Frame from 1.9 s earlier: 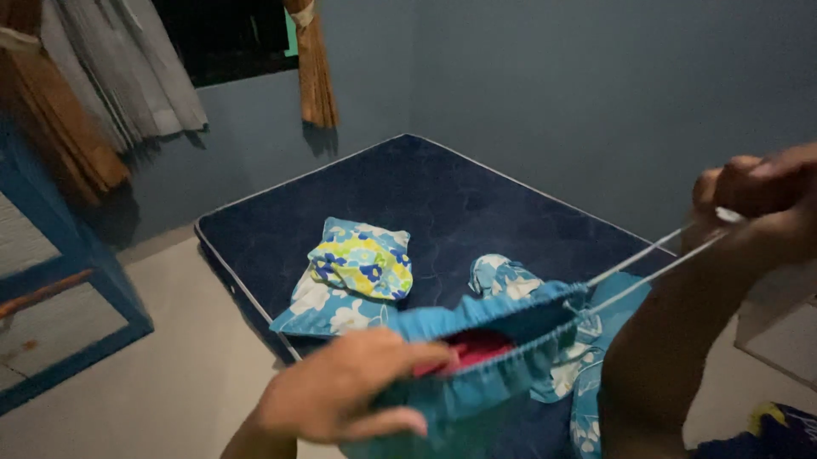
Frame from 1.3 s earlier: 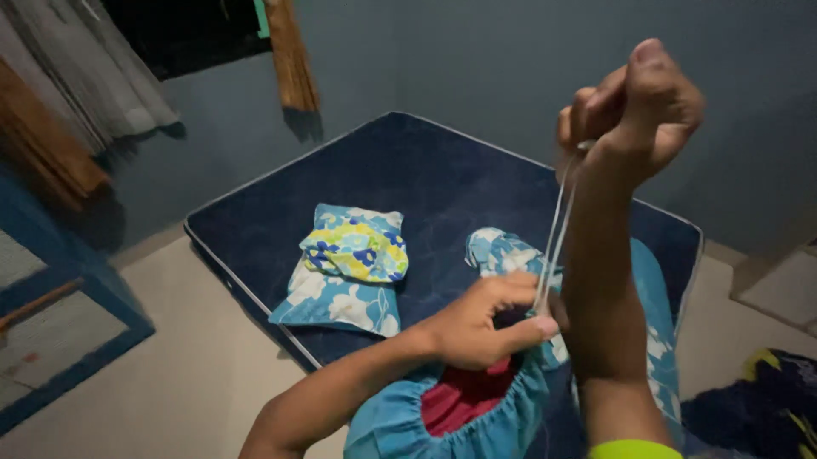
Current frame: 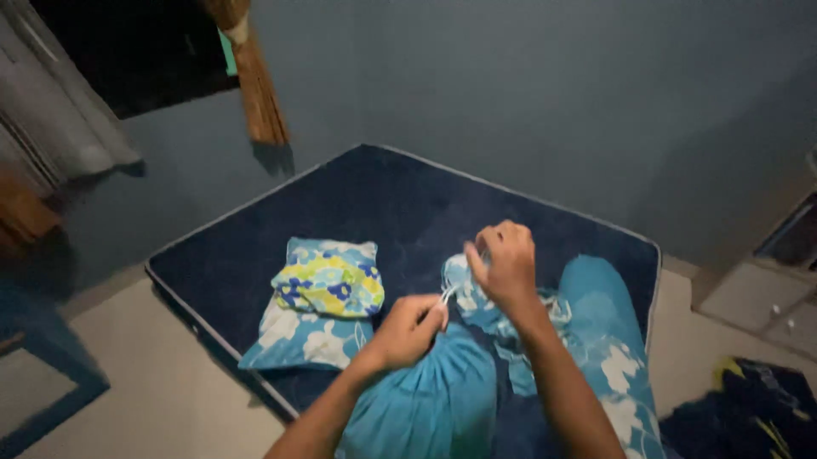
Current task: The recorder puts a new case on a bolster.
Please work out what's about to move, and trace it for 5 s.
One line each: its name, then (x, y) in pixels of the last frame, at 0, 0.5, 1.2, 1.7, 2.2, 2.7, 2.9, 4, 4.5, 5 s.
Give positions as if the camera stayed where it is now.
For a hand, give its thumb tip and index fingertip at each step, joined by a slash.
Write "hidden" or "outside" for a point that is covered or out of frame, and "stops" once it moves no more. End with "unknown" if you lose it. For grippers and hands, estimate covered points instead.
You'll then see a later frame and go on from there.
bolster in blue floral drawstring case: (424, 402) (437, 393) (395, 348) (416, 359) (408, 373) (417, 381) (416, 385) (405, 364) (412, 360) (408, 348)
left hand: (446, 311)/(439, 330) (443, 292)/(439, 308) (349, 196)/(356, 224) (347, 216)/(353, 201) (394, 225)/(399, 215) (415, 234)/(421, 234) (411, 231)/(417, 246) (412, 154)/(416, 164) (408, 166)/(412, 183) (406, 173)/(406, 185)
right hand: (473, 241)/(489, 250) (445, 337)/(447, 332) (476, 191)/(466, 194) (470, 190)/(459, 192) (411, 213)/(402, 202) (415, 233)/(408, 226) (418, 236)/(408, 231) (411, 167)/(407, 176) (413, 173)/(411, 177) (406, 184)/(402, 181)

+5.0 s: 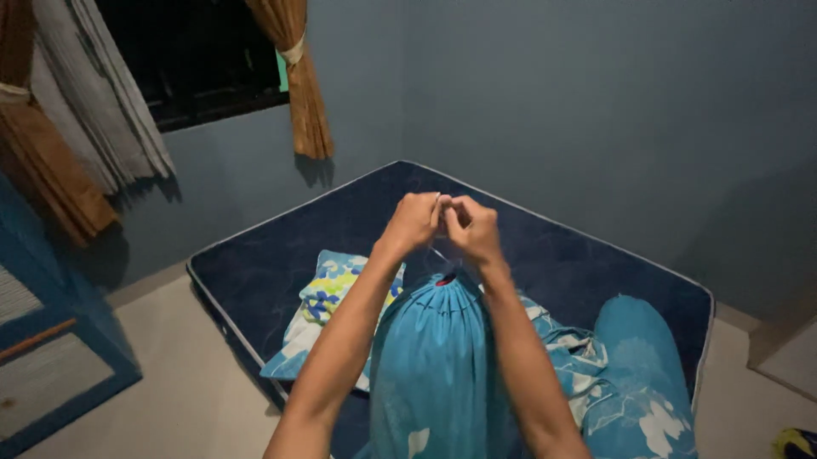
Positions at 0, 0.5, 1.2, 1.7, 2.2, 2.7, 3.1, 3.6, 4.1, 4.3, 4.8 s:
bolster in blue floral drawstring case: (434, 376) (435, 358) (435, 373) (451, 394) (451, 402) (414, 407) (425, 395) (437, 421) (445, 432) (445, 425) (453, 388)
left hand: (446, 197)/(444, 208) (444, 195)/(450, 221) (468, 215)/(454, 233) (476, 252)/(474, 252) (466, 269)/(469, 263) (438, 260)/(439, 256) (407, 306)/(404, 307) (381, 343)/(393, 348) (412, 373)/(389, 381) (417, 342)/(401, 359) (444, 324)/(425, 313)
right hand: (445, 208)/(441, 205) (469, 195)/(464, 198) (482, 226)/(467, 235) (475, 263)/(477, 261) (485, 261)/(477, 257) (465, 240)/(461, 244) (501, 233)/(493, 240) (501, 251)/(498, 270) (495, 340)/(521, 346) (492, 321)/(516, 327) (519, 245)/(527, 255)

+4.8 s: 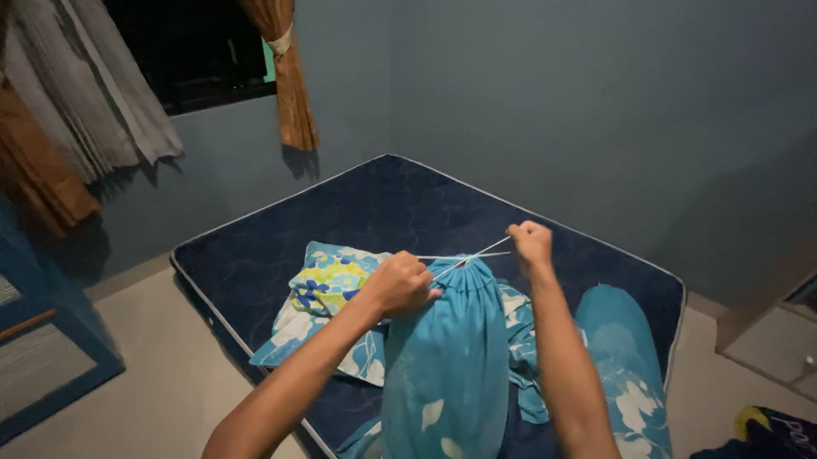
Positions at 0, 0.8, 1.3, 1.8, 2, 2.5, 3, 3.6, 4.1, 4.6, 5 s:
bolster in blue floral drawstring case: (447, 363) (484, 330) (504, 279) (462, 329) (449, 340) (424, 302) (441, 339) (435, 341) (429, 350) (442, 361) (449, 363)
left hand: (439, 301)/(421, 290) (480, 290)/(467, 284) (476, 368)/(454, 304) (399, 341)/(414, 343) (396, 311)/(411, 310) (402, 292)/(402, 304) (406, 307)/(387, 292) (382, 287)/(373, 289) (394, 262)/(390, 271) (436, 252)/(433, 263) (463, 309)/(465, 305)
right hand: (510, 229)/(517, 238) (451, 352)/(499, 313) (519, 296)/(514, 291) (521, 266)/(518, 257) (498, 277)/(489, 263) (464, 293)/(470, 276) (498, 271)/(496, 277) (497, 273)/(497, 280) (457, 292)/(463, 294) (438, 290)/(439, 288) (455, 257)/(453, 272)

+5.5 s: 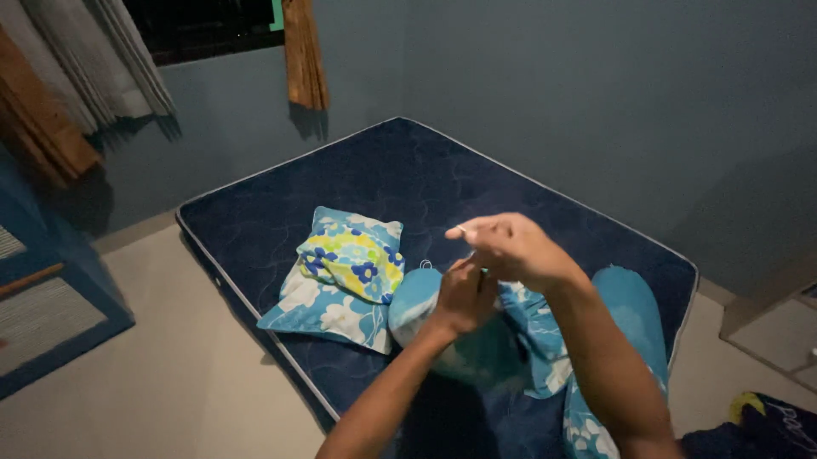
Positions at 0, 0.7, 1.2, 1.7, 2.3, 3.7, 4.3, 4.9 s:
bolster in blue floral drawstring case: (460, 338) (455, 340) (455, 342) (460, 340) (497, 345) (470, 393) (469, 393) (461, 413)
left hand: (494, 273)/(497, 268) (488, 299)/(488, 307) (487, 308)/(486, 307) (477, 304)/(479, 297) (529, 330)/(551, 322) (469, 287)/(474, 297) (473, 299)/(486, 306) (473, 309)/(478, 323)
right hand: (473, 235)/(456, 237) (540, 222)/(503, 212) (575, 202)/(537, 199) (529, 281)/(538, 276) (763, 65)/(754, 122) (471, 295)/(455, 274) (498, 245)/(491, 242) (531, 239)/(530, 229)

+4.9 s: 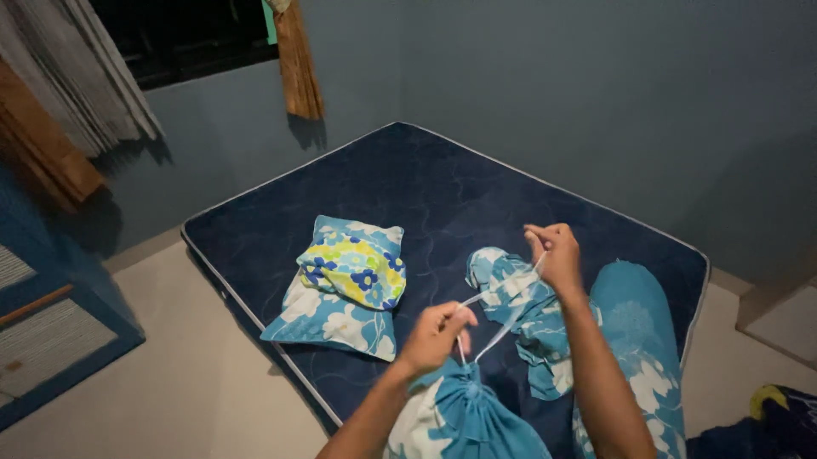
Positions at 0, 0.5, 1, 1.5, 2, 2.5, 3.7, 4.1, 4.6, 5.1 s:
left hand: (467, 312)/(473, 326) (453, 273)/(461, 288) (415, 288)/(412, 304) (460, 310)/(475, 305) (490, 321)/(492, 340) (489, 313)/(491, 317) (485, 333)/(494, 325) (466, 326)/(464, 324) (428, 327)/(429, 332) (428, 356)/(410, 352)
right hand: (525, 237)/(524, 227) (469, 366)/(472, 378) (543, 301)/(533, 310) (512, 320)/(500, 311) (494, 332)/(486, 322) (492, 337)/(492, 334) (505, 326)/(497, 329) (523, 319)/(514, 327) (557, 320)/(551, 333) (522, 350)/(540, 361)

